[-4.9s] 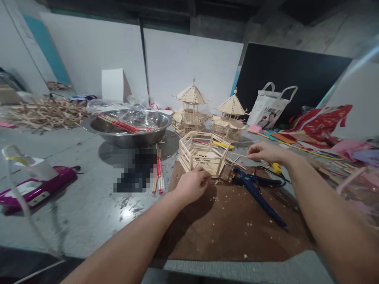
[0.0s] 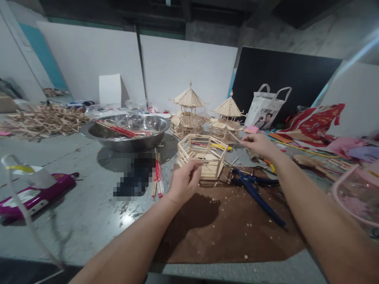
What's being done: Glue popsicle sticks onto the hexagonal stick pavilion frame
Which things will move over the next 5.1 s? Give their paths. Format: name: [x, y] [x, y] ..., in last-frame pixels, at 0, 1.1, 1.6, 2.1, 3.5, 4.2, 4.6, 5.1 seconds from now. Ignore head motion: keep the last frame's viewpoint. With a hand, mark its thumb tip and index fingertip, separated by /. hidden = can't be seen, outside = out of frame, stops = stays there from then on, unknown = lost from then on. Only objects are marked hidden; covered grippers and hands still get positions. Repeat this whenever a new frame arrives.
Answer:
short wooden stick: [236, 138] [246, 149] [203, 151] [201, 153] [200, 160] [200, 160] [198, 153] [201, 159]
left hand: [198, 168]/[202, 165] [205, 179]/[209, 179] [205, 179]/[208, 177] [205, 179]/[208, 178] [205, 180]/[208, 180] [204, 178]/[207, 179] [192, 159]/[191, 155] [192, 157]/[192, 165]
right hand: [240, 143]/[240, 145] [243, 143]/[243, 145] [209, 152]/[208, 152] [208, 156]/[207, 158] [206, 158]/[205, 160] [205, 159]/[203, 161] [206, 157]/[204, 158] [211, 159]/[210, 160]

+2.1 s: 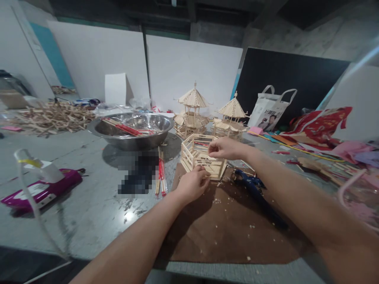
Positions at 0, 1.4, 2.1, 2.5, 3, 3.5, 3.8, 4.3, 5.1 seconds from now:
short wooden stick: [205, 152] [204, 159] [203, 159] [202, 153] [205, 158] [205, 161] [209, 160] [219, 170] hidden
left hand: [208, 179]/[211, 178] [208, 179]/[211, 179] [207, 178]/[210, 178] [196, 158]/[195, 154] [196, 157]/[196, 165] [203, 162]/[199, 173] [199, 158]/[197, 164] [210, 170]/[205, 180] [161, 154]/[158, 162]
right hand: [212, 156]/[211, 158] [209, 158]/[208, 160] [209, 159]/[207, 160] [210, 156]/[208, 158] [215, 159]/[213, 160] [209, 164]/[208, 163] [221, 162]/[219, 161] [227, 170]/[223, 173] [258, 152]/[255, 156]

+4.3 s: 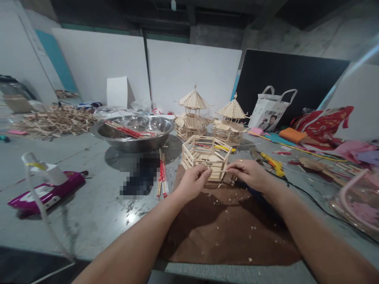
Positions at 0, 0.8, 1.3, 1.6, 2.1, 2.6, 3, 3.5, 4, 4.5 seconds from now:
long bamboo chopstick: hidden hidden [162, 170] [162, 164] [167, 140] [240, 173] [267, 165] [213, 155] [210, 161] [208, 159]
red and clear chopstick wrapper: hidden hidden [163, 171] [162, 165] [163, 144] [220, 177] [170, 162] [186, 195] stops
left hand: [211, 171]/[206, 181] [162, 156]/[159, 163] [163, 179]/[165, 173] [159, 170]/[159, 166] [153, 157]/[156, 154] [206, 184]/[206, 184] [158, 166]/[164, 164] [198, 158]/[197, 152] [193, 156]/[192, 156] [188, 161]/[191, 157]
right hand: [227, 171]/[224, 173] [258, 153]/[255, 156] [233, 181]/[238, 189] [229, 186]/[232, 194] [229, 187]/[229, 193] [250, 167]/[242, 167] [296, 151]/[280, 156] [228, 160]/[226, 161] stops

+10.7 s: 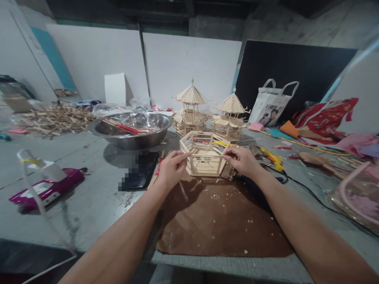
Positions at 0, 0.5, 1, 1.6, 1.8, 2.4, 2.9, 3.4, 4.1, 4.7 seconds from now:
blue-handled cutter: [252, 187] [252, 187] [252, 187] [252, 187] [252, 187] [255, 180] [297, 148] [259, 178] [245, 172] [234, 180]
long bamboo chopstick: [207, 155] [207, 155] [209, 157] [222, 173] [223, 174] [224, 159] [224, 153] [220, 157] [228, 155] [235, 165]
left hand: [185, 159]/[192, 154] [185, 159]/[191, 154] [196, 160]/[198, 151] [220, 176]/[217, 180] [220, 177]/[217, 181] [213, 166]/[211, 176] [213, 164]/[212, 173] [216, 167]/[215, 178] [218, 168]/[216, 182] [222, 175]/[219, 188]
right hand: [224, 156]/[223, 158] [224, 157]/[223, 159] [226, 157]/[225, 159] [228, 175]/[227, 177] [231, 174]/[228, 174] [254, 191]/[261, 192] [284, 166]/[287, 166] [243, 199]/[233, 186] [247, 184]/[244, 167] [243, 196]/[235, 176]

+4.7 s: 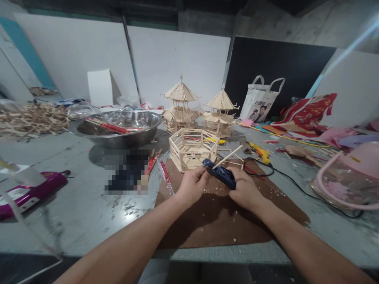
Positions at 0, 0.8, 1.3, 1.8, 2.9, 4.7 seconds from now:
blue-handled cutter: [223, 175] [222, 174] [224, 176] [244, 180] [245, 178] [237, 177]
long bamboo chopstick: [222, 161] [222, 161] [222, 161] [228, 171] [221, 178] [214, 175]
left hand: [210, 172]/[207, 184] [210, 171]/[207, 184] [213, 171]/[207, 184] [219, 181]/[223, 183] [216, 183]/[217, 189] [209, 179]/[207, 182]
right hand: [232, 190]/[224, 172] [231, 189]/[224, 173] [231, 188]/[228, 180] [237, 186]/[247, 198] [236, 177]/[247, 188] [260, 146]/[260, 151]

